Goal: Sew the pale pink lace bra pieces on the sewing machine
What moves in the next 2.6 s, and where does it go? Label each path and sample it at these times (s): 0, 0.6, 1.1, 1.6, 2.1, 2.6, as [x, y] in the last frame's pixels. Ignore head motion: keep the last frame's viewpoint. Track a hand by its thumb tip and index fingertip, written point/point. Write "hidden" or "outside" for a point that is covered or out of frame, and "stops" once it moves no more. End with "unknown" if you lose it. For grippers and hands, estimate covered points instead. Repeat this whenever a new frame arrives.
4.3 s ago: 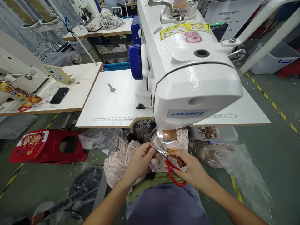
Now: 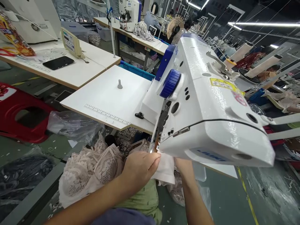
pale pink lace bra: [162, 167] [160, 169] [170, 179] [161, 190] [163, 190] [157, 204]
pale pink bra strap: hidden hidden hidden [202, 128] [159, 191] [164, 177]
left hand: [158, 157]/[159, 159] [160, 163]/[162, 163] [145, 171]/[149, 159] [164, 210]/[151, 206] [159, 194]/[152, 190] [166, 187]/[149, 191]
right hand: [171, 147]/[166, 142] [168, 162]/[166, 158] unknown

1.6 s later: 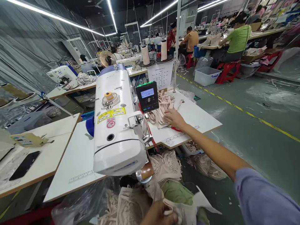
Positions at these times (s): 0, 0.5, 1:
pale pink lace bra: [171, 197] [167, 197] [162, 218]
pale pink bra strap: [165, 117] [161, 202] [157, 187]
left hand: [180, 214]/[172, 219] [164, 205]/[162, 205] [159, 196]/[151, 212]
right hand: [164, 117]/[163, 120] [168, 210]/[165, 209] [156, 187]/[156, 202]

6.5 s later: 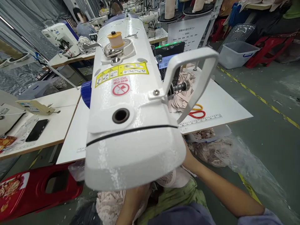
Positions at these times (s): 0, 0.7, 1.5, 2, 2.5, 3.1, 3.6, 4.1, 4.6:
pale pink lace bra: [171, 179] [166, 173] [175, 214] [180, 211] [171, 184] [172, 191] [160, 177] [157, 181] [148, 180]
pale pink bra strap: hidden hidden [160, 174] [131, 179] [110, 182] [157, 177] [159, 173] [165, 194] [157, 178]
left hand: [144, 167]/[142, 154] [136, 161]/[138, 159] [179, 201]/[179, 209] [117, 194]/[117, 202] [77, 174]/[82, 178] [161, 183]/[157, 193] [160, 182]/[168, 170] [164, 195]/[167, 197] [154, 180]/[155, 181]
right hand: [163, 138]/[159, 135] [174, 165]/[165, 150] outside [205, 209]/[218, 220] [200, 163]/[207, 161] [159, 182]/[165, 186] [161, 176]/[162, 177] [163, 199]/[165, 197] [160, 184]/[155, 184]

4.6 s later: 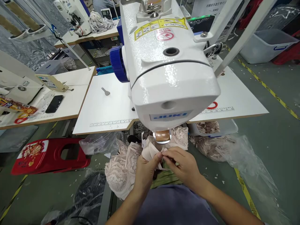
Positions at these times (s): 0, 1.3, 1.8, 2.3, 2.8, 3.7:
pale pink lace bra: [156, 153] [160, 151] [161, 152] [161, 152] [153, 155] [149, 141]
pale pink bra strap: [164, 151] [173, 155] [174, 153] [175, 152] [171, 145] [177, 135]
left hand: [161, 152]/[160, 155] [166, 157]/[165, 161] [169, 157]/[165, 164] [169, 153]/[163, 154] [146, 180]/[146, 144] [160, 149]/[165, 135]
right hand: [166, 156]/[161, 156] [174, 155]/[174, 153] [170, 157]/[168, 156] [170, 153]/[169, 157] [170, 151]/[169, 153] [169, 132]/[165, 135]

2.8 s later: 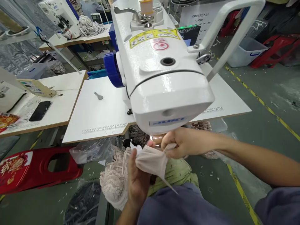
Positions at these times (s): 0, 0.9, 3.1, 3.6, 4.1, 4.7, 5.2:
pale pink lace bra: [151, 160] [146, 146] hidden [153, 146] [166, 159] [160, 161] [167, 151]
pale pink bra strap: [169, 148] [174, 137] hidden hidden hidden [158, 155] hidden
left hand: [146, 187]/[143, 149] [158, 153]/[162, 139] [161, 150]/[160, 135] [163, 153]/[151, 138] [169, 178]/[171, 177] [158, 156]/[160, 167] [160, 152]/[156, 163]
right hand: [168, 154]/[166, 156] [166, 135]/[162, 138] [167, 123]/[163, 117] [169, 134]/[167, 131] [166, 173]/[168, 181] [160, 157]/[156, 151] [191, 108]/[185, 106]

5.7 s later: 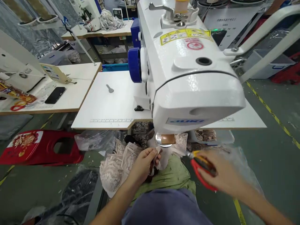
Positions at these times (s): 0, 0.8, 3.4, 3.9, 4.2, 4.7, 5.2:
red and yellow scissors: [199, 164] [182, 169] hidden hidden hidden [207, 118] [207, 118]
pale pink lace bra: [165, 154] [163, 158] [146, 153] [143, 154] [141, 154] [154, 149] [155, 147]
left hand: [161, 149]/[160, 155] [158, 149]/[156, 158] [166, 155]/[164, 140] [164, 155]/[165, 139] [163, 155]/[163, 139] [164, 154]/[164, 138] [166, 154]/[167, 138]
right hand: [200, 161]/[194, 153] [183, 175]/[178, 163] unknown

